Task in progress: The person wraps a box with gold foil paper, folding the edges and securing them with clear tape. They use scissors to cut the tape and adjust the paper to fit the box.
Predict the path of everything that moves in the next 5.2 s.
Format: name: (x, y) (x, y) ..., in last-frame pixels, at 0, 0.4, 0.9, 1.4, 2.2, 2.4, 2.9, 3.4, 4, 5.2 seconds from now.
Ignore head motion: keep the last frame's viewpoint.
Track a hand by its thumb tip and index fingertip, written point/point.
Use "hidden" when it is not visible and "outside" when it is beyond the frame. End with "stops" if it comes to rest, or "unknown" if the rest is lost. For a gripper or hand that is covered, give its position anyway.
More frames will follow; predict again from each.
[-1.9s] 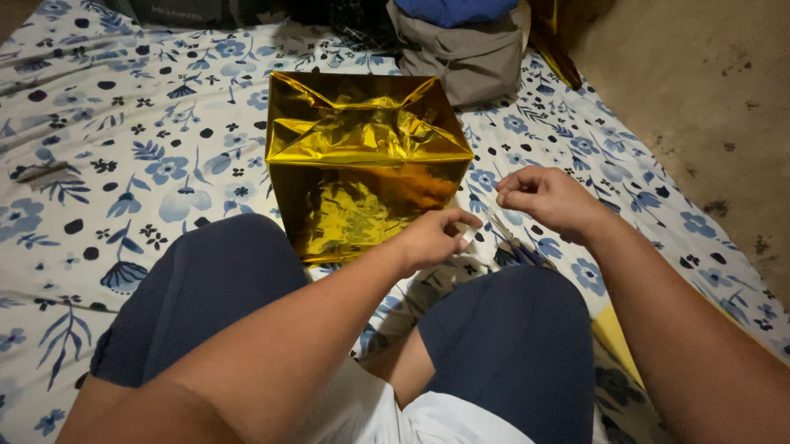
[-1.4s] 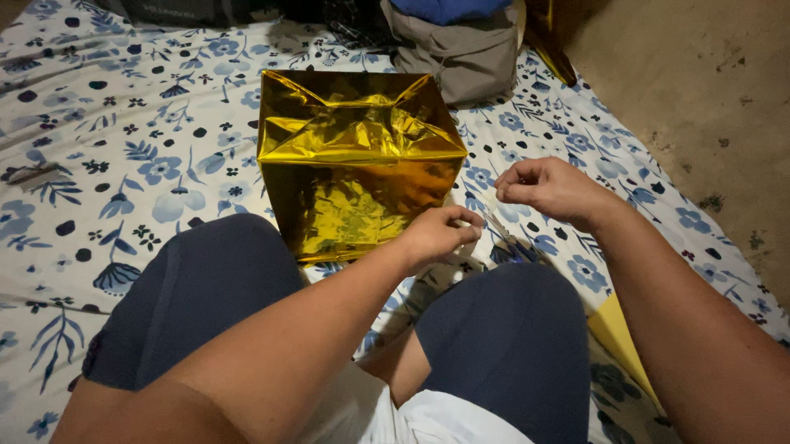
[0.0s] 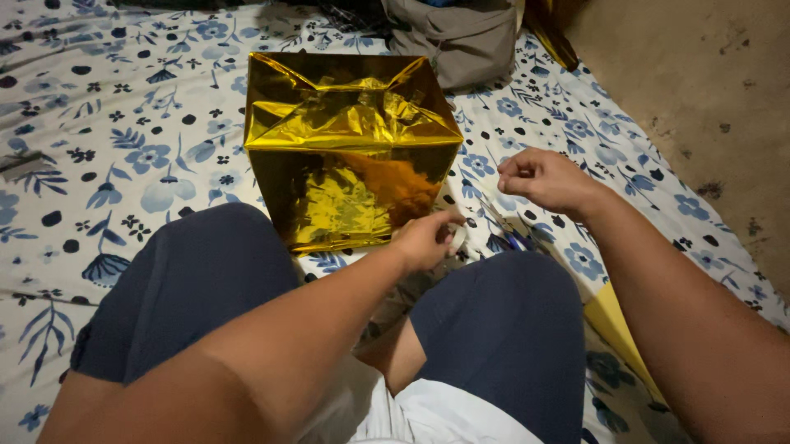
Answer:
roll of clear tape: (456, 239) (458, 246) (469, 248) (471, 246) (473, 242) (475, 237) (471, 229) (473, 224) (466, 229) (465, 160)
left hand: (448, 241)/(461, 223) (451, 264)/(450, 229) (493, 219)/(486, 208) (493, 215)/(495, 205) (493, 223)/(495, 217) (499, 213)/(498, 215) (493, 199)/(495, 206) (497, 190)/(499, 198) (483, 211)/(480, 222) (502, 110)/(503, 122)
right hand: (499, 186)/(500, 177) (490, 206)/(489, 202) (501, 205)/(501, 204) (505, 191)/(504, 193) (512, 175)/(508, 175) (518, 173)/(516, 173) (513, 172)/(514, 179) (524, 168)/(518, 171) (585, 170)/(573, 171) (522, 101)/(508, 111)

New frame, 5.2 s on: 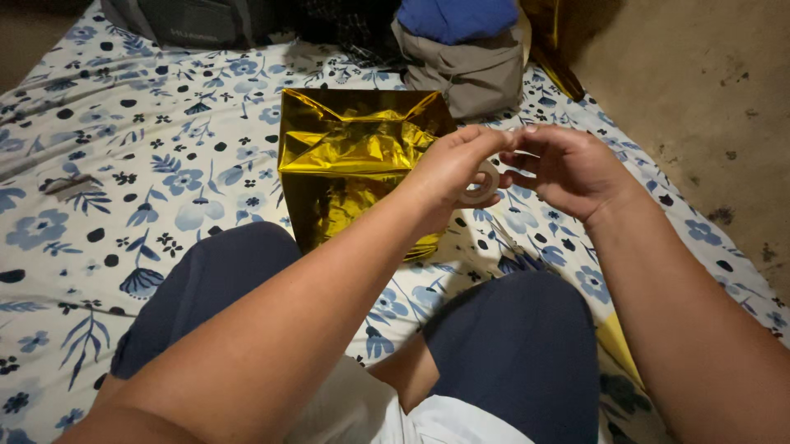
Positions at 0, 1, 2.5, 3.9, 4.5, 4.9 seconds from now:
roll of clear tape: (478, 183) (388, 152) (391, 154) stops
left hand: (512, 137)/(513, 148) (424, 128)/(405, 143) (429, 140)/(404, 146) (417, 141)/(403, 153) (417, 139)/(406, 152) (421, 144)/(398, 159)
right hand: (531, 129)/(518, 137) (431, 90)/(432, 89) (434, 117)/(428, 105) (459, 126)/(432, 113) (443, 116)/(425, 109) (443, 109)/(430, 101)

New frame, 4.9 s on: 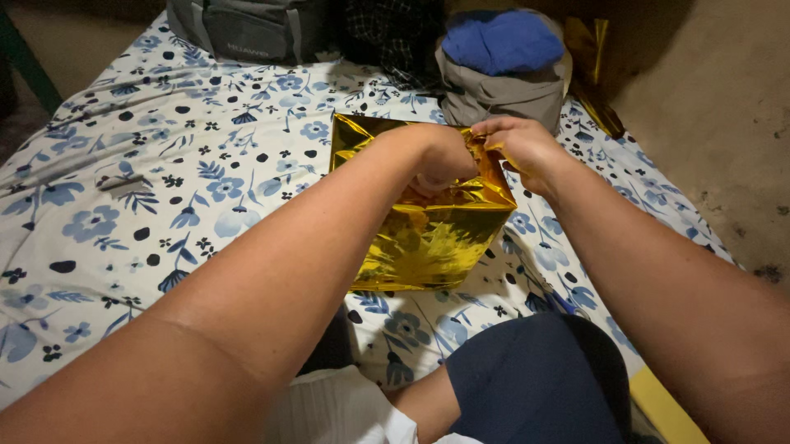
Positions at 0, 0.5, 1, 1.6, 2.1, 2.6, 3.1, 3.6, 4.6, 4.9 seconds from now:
roll of clear tape: (428, 186) (429, 182) (433, 188) (433, 187) (434, 181) (432, 182) (441, 156) (445, 150) (547, 205) hidden
left hand: (462, 175)/(437, 187) (467, 173)/(444, 183) (462, 172)/(446, 183) (462, 173)/(446, 185) (466, 171)/(444, 177) (471, 169)/(444, 176) (471, 141)/(464, 143) (470, 129)/(466, 136) (586, 173)/(566, 187) (600, 186)/(572, 196)
right hand: (486, 142)/(473, 133) (471, 137)/(471, 125) (471, 132)/(472, 131) (480, 125)/(486, 125) (495, 125)/(493, 121) (517, 152)/(511, 153) (532, 181)/(531, 178) (547, 201)/(545, 199) (600, 169)/(597, 177) (609, 181)/(600, 186)

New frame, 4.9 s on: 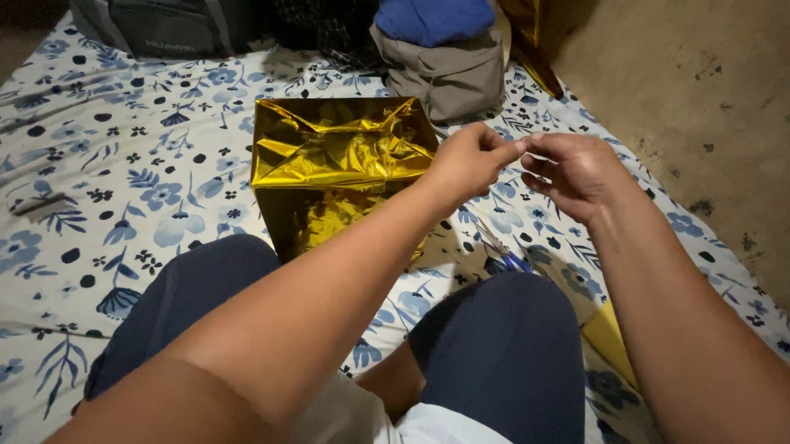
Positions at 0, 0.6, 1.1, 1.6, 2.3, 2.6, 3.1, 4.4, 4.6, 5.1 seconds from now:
roll of clear tape: hidden hidden hidden (495, 186) (483, 205) (480, 211) (487, 209) (487, 226) (487, 227) (479, 235)
left hand: (527, 143)/(505, 157) (526, 161)/(518, 177) (522, 167)/(518, 177) (509, 145)/(514, 164) (496, 169)/(503, 186) (496, 174)/(504, 193) (498, 182)/(503, 199) (505, 238)/(500, 217) (500, 248)/(506, 211) (503, 216)/(502, 208)
right hand: (536, 137)/(528, 143) (555, 147)/(538, 155) (541, 157)/(522, 181) (514, 177)/(513, 172) (493, 194)/(490, 192) (490, 195)/(489, 195) (511, 188)/(506, 188) (518, 187)/(515, 187) (522, 183)/(519, 182) (514, 175)/(511, 178)

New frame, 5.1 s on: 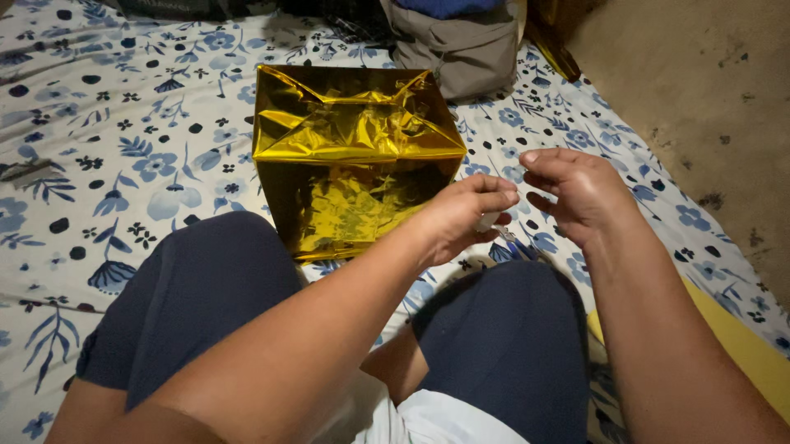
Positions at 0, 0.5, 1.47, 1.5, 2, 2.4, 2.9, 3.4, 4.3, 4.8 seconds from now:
roll of clear tape: (489, 218) (498, 216) (493, 220) (495, 216) (493, 220) (486, 236) (493, 232) (506, 227) (492, 215) (488, 221)
blue-handled scissors: (513, 245) (513, 245) (513, 245) (513, 245) (513, 245) (513, 245) (513, 245) (527, 252) (603, 199) (613, 211)
left hand: (515, 199)/(514, 191) (508, 225)/(506, 165) (522, 189)/(522, 181) (523, 186)/(522, 179) (526, 177)/(521, 179) (524, 196)/(517, 198) (526, 192)/(527, 191) (516, 174)/(518, 181) (519, 172)/(520, 167) (520, 176)/(520, 176)
right hand: (530, 157)/(526, 160) (548, 153)/(541, 154) (533, 150)/(530, 153) (533, 151)/(530, 153) (529, 157)/(524, 159) (534, 167)/(524, 179) (532, 246)/(536, 247) (525, 270)/(542, 271) (617, 224)/(605, 244) (640, 243)/(622, 261)

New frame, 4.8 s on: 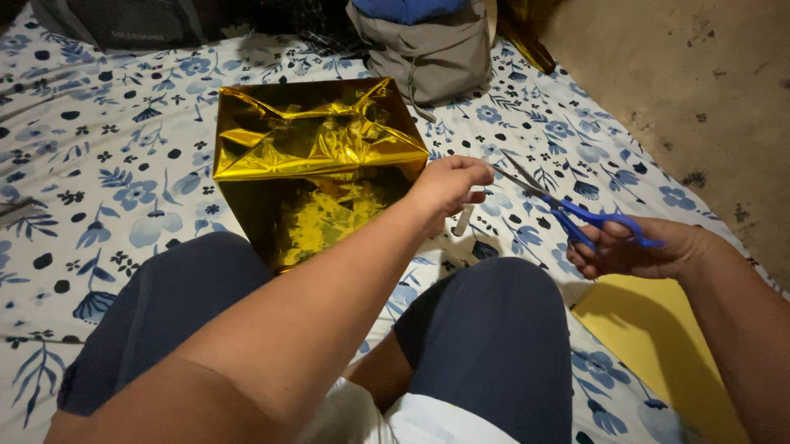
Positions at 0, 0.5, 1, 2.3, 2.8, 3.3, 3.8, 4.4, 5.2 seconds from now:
roll of clear tape: (463, 221) (467, 228) (474, 232) (470, 237) (470, 239) (464, 242) (465, 242) (458, 250) (468, 259)
blue-handled scissors: (558, 205) (550, 207) (543, 203) (534, 201) (531, 199) (532, 209) (533, 214) (499, 236) hidden
left hand: (490, 173)/(490, 173) (490, 179)/(493, 182) (493, 179)/(485, 147) (492, 181)/(490, 183) (492, 187)/(493, 193) (491, 198)/(492, 201) (489, 195)/(487, 180) (485, 203)/(482, 173) (481, 206)/(482, 175)
right hand: (610, 230)/(597, 249) (602, 231)/(584, 252) (595, 223)/(579, 244) (597, 216)/(572, 250) (587, 212)/(573, 248) (578, 231)/(572, 253) (532, 218)/(529, 242) (515, 243)/(515, 237) (477, 183)/(468, 185)

